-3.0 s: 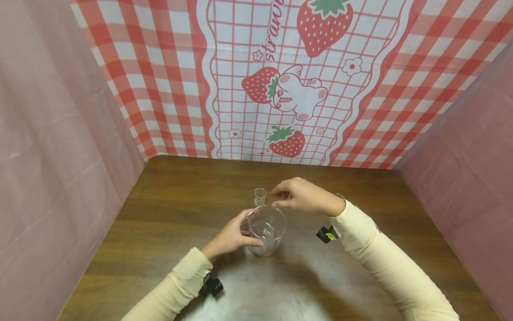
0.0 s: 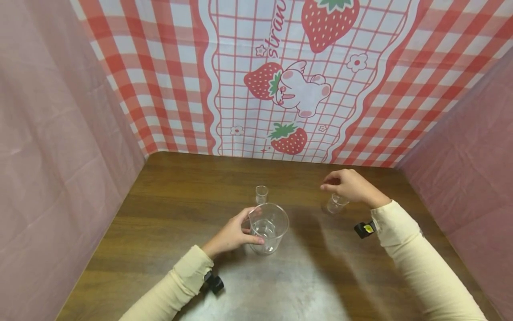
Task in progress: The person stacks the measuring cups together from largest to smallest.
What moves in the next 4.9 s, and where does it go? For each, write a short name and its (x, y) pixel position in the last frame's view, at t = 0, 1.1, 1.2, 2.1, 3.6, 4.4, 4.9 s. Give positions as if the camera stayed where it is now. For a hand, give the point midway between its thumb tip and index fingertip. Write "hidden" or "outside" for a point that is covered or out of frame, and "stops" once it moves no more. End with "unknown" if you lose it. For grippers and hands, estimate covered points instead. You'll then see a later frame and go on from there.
right hand: (326, 186) (333, 192) (334, 193) (337, 197) (340, 198) stops

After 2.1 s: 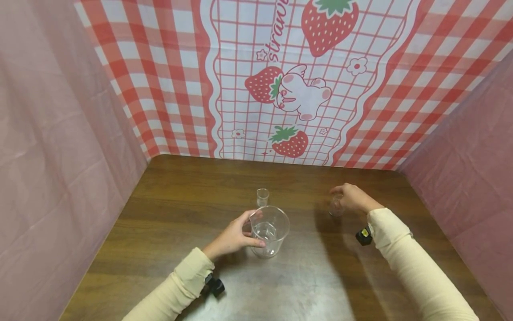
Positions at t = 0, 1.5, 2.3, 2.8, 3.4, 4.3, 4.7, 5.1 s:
medium clear glass measuring cup: (337, 207) (336, 208) (337, 209) (337, 209) (337, 207) (336, 201) (336, 198) (334, 196)

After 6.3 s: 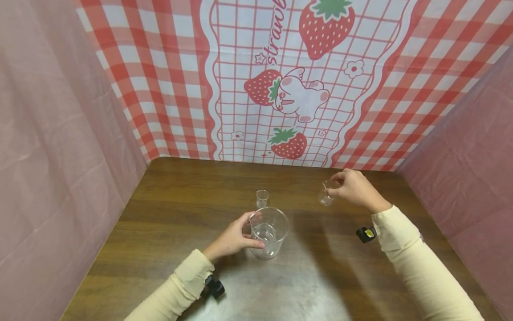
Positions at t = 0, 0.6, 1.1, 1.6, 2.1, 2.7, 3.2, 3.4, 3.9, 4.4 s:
medium clear glass measuring cup: (329, 193) (327, 191) (323, 189) (321, 187) (317, 186) (311, 186) (305, 189) (300, 192) (291, 196) (283, 199)
right hand: (332, 186) (330, 185) (327, 184) (324, 183) (321, 182) (313, 182) (306, 186) (303, 188) (293, 192) (285, 196)

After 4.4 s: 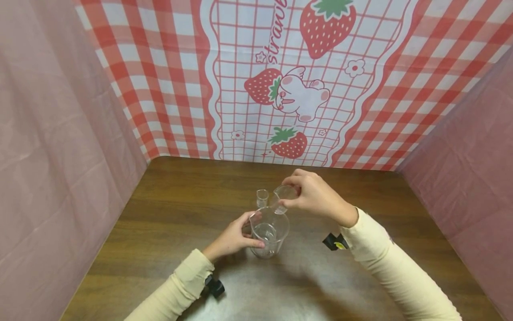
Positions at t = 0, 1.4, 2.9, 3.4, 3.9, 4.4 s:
medium clear glass measuring cup: (284, 199) (271, 217) (268, 231) (267, 236) stops
right hand: (286, 195) (271, 212) (265, 227) stops

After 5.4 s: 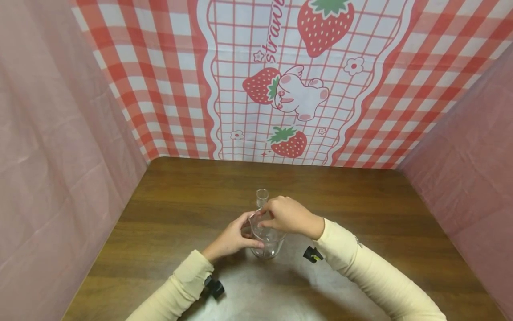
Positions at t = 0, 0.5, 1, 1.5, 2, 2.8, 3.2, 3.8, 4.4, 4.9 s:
right hand: (263, 220) (266, 213) (269, 206) (270, 198) (272, 195) (271, 192) (271, 190) (269, 189) stops

